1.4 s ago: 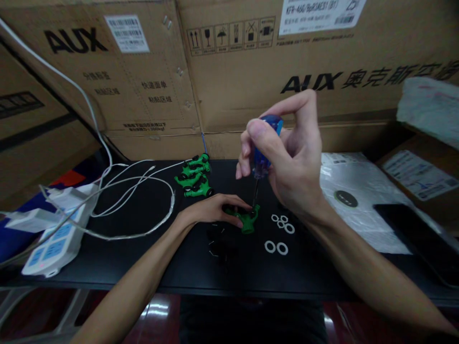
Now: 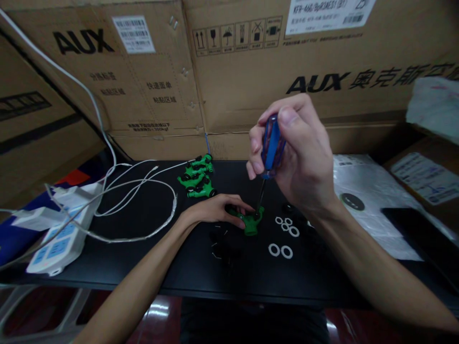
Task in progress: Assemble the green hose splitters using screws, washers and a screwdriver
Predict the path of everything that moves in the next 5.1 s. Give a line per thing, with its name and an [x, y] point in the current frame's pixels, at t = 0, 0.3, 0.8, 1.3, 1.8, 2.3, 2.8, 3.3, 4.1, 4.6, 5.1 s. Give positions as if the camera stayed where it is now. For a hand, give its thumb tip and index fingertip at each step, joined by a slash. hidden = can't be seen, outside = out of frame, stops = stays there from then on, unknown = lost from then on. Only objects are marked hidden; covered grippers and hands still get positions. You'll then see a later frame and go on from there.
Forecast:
blue-handled screwdriver: [270, 158] [281, 153] [275, 157] [272, 165] [272, 162] [280, 156] [272, 164] [274, 162] [280, 160] [277, 162] [288, 151]
right hand: [281, 104]/[276, 123] [294, 102]/[280, 126] [279, 108]/[278, 122] [264, 119]/[294, 121] [279, 107]/[278, 126] [296, 104]/[264, 135] [272, 116]/[275, 130] [260, 113]/[273, 131] [268, 110]/[282, 129] [289, 126]/[285, 156] [296, 105]/[289, 132]

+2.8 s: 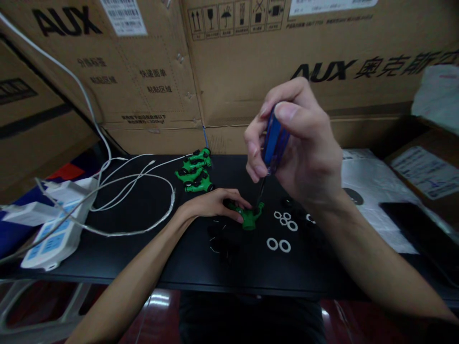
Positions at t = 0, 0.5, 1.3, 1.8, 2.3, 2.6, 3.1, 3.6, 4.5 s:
blue-handled screwdriver: [273, 156] [274, 154] [281, 151] [278, 152] [290, 142] [283, 151] [291, 146] [295, 207] [335, 210]
right hand: [273, 100]/[276, 117] [261, 97]/[274, 119] [269, 95]/[284, 117] [292, 111]/[287, 145] [300, 90]/[292, 121] [283, 111]/[288, 143] [281, 91]/[289, 126] [262, 248]/[261, 237] [334, 246]/[327, 245]

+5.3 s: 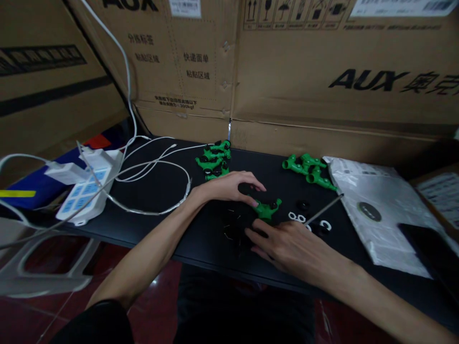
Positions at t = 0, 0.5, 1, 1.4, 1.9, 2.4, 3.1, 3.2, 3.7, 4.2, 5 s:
blue-handled screwdriver: [310, 220] [293, 221] [301, 177] [300, 175] [302, 176] [285, 195] [280, 196] [280, 196] [281, 197] [278, 198] [280, 201]
small black valve knob: hidden [267, 210] [268, 182] [268, 182] [269, 182] [261, 196] [258, 199] stops
left hand: [257, 206]/[267, 193] [262, 187]/[268, 183] [263, 183]/[267, 183] [264, 184]/[266, 180] [264, 184]/[266, 181] [257, 200]/[260, 194] [255, 203]/[259, 199] [256, 205]/[258, 200] [257, 211]/[259, 196] [260, 207]/[252, 200] [260, 207]/[255, 201]
right hand: [259, 245]/[251, 238] [269, 217]/[260, 211] [269, 185]/[268, 184] [269, 183]/[271, 185] [270, 183]/[268, 183] [262, 204]/[255, 198] [262, 203]/[255, 201] [262, 203]/[255, 202] [261, 205]/[254, 206] [260, 206]/[252, 201] [263, 203]/[249, 200]

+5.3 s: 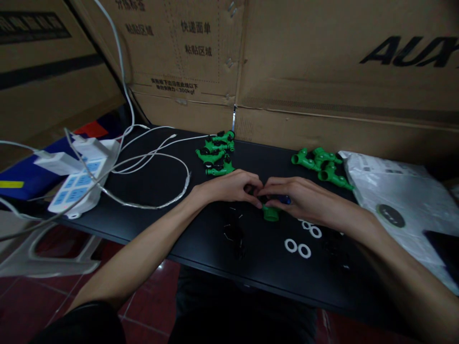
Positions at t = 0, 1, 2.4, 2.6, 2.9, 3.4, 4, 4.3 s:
blue-handled screwdriver: [288, 200] [294, 191] hidden hidden [396, 150] [387, 155] stops
left hand: [264, 207]/[258, 200] [245, 219]/[242, 214] [266, 200]/[270, 198] stops
right hand: [267, 202]/[253, 199] [268, 200]/[258, 188] unknown

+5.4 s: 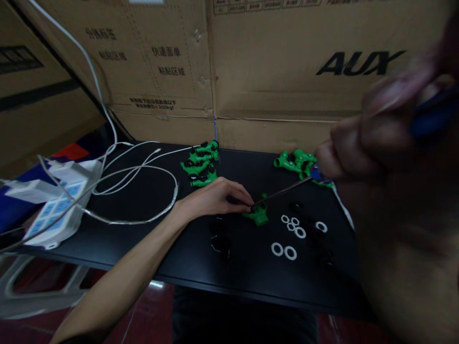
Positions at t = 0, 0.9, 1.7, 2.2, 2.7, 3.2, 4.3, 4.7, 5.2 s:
blue-handled screwdriver: [327, 168] [300, 174] [292, 182] [298, 143] [286, 128] [290, 128] [282, 139] [276, 148] [270, 147]

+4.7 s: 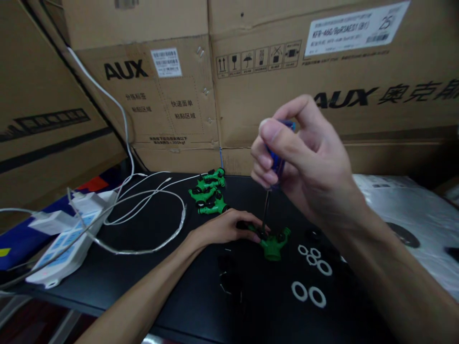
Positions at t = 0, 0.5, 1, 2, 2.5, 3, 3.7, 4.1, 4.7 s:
blue-handled screwdriver: [276, 169] [271, 168] [278, 169] [270, 174] [269, 174] [268, 173] [275, 175] stops
right hand: [264, 110]/[283, 128] [265, 118]/[279, 130] [260, 121]/[293, 127] [258, 132]/[284, 133] [276, 91]/[283, 132] [290, 83]/[283, 134] [302, 88]/[295, 132] unknown

